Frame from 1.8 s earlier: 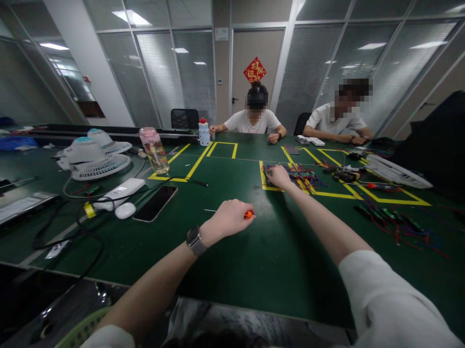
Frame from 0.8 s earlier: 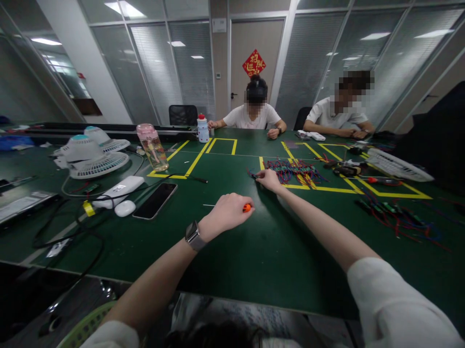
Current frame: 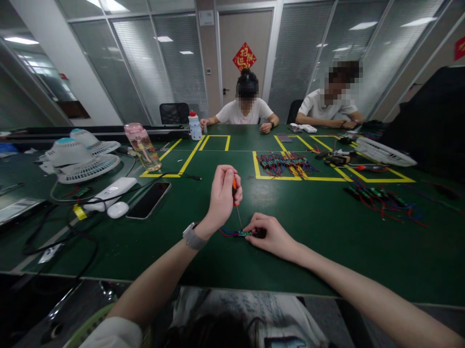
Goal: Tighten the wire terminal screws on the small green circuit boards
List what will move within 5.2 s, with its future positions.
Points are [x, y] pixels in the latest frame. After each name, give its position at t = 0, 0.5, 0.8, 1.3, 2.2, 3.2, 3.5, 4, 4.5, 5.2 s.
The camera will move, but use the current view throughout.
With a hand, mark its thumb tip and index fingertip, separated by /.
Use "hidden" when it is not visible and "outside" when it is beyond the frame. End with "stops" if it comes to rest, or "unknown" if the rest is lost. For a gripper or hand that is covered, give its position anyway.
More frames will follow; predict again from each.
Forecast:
orange and black screwdriver: [236, 199] [240, 201] [244, 202] [249, 210] [247, 204] stops
left hand: [235, 170]/[236, 174] [240, 175]/[240, 180] [246, 180]/[248, 185] [264, 196]/[266, 197] [251, 186]/[262, 181] [255, 189]/[259, 185] [251, 186]/[259, 181] [255, 189]/[257, 184] [249, 186]/[255, 184] [249, 185]/[257, 181]

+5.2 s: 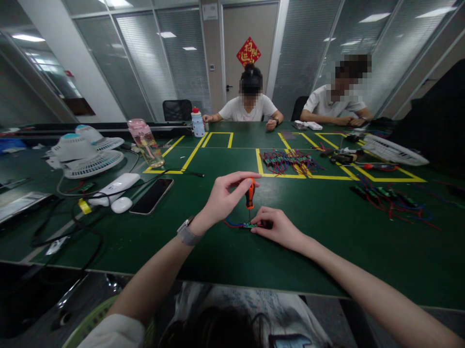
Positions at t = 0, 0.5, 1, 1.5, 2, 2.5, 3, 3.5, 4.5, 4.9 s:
left hand: [253, 181]/[261, 178] [251, 181]/[261, 177] [253, 183]/[260, 179] [255, 186]/[259, 179] [257, 186]/[261, 179] [254, 185]/[263, 178] [252, 185]/[263, 175] [257, 189]/[263, 179] stops

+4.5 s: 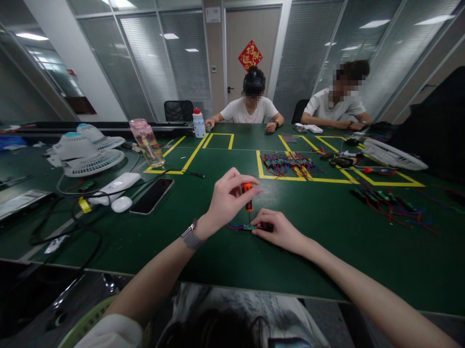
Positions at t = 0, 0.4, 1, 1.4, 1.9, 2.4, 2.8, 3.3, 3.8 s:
left hand: [260, 189]/[259, 185] [262, 191]/[258, 185] [253, 186]/[263, 176] [256, 188]/[261, 180] [261, 193]/[263, 182] [253, 187]/[263, 178] [254, 189]/[264, 179] [253, 188]/[262, 177] [254, 188]/[260, 175]

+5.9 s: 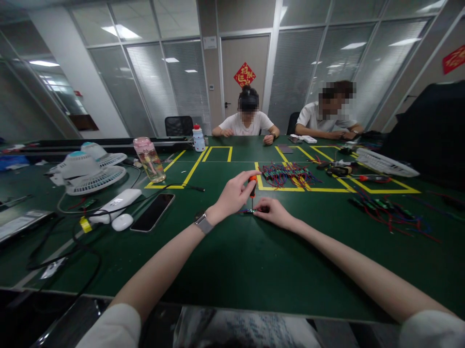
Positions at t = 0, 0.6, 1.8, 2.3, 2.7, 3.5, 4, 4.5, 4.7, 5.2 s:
orange and black screwdriver: [252, 191] [249, 187] [247, 190] [244, 190] [245, 191] [244, 193] [241, 191] [244, 194] stops
left hand: [255, 182]/[262, 174] [249, 174]/[253, 167] [251, 177]/[252, 173] [244, 177]/[245, 170] [245, 178]/[249, 170] [244, 178]/[248, 170] [238, 176]/[243, 169] [241, 176]/[248, 173] [248, 179]/[253, 176] [243, 178]/[249, 171]

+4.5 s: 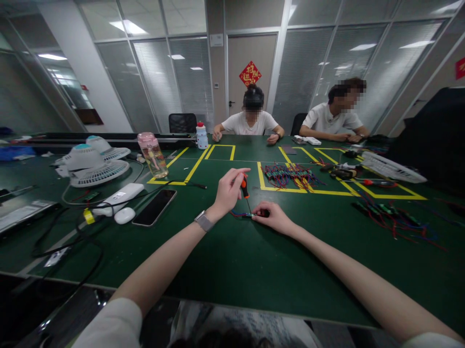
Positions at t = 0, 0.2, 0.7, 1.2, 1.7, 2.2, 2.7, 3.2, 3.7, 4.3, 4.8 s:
left hand: [243, 174]/[251, 172] [250, 178]/[256, 175] [246, 177]/[252, 170] [241, 175]/[247, 169] [242, 175]/[249, 169] [246, 177]/[250, 169] [255, 181]/[256, 176] [253, 178]/[259, 174] [255, 178]/[260, 176] [251, 177]/[258, 172] [249, 176]/[255, 174]

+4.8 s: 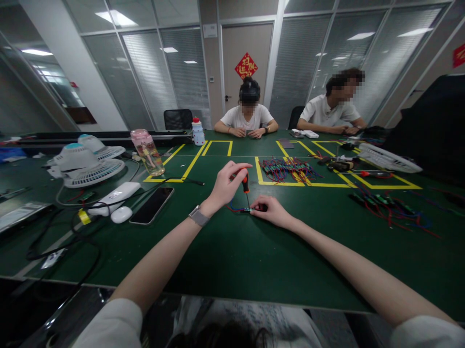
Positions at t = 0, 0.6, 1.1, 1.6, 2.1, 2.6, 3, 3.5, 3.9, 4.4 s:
left hand: [246, 171]/[252, 168] [248, 172]/[253, 168] [245, 171]/[249, 166] [242, 170]/[247, 166] [244, 171]/[247, 166] [248, 172]/[251, 166] [251, 176]/[253, 170] [252, 177]/[257, 166] [254, 179]/[258, 171] [249, 176]/[249, 169]

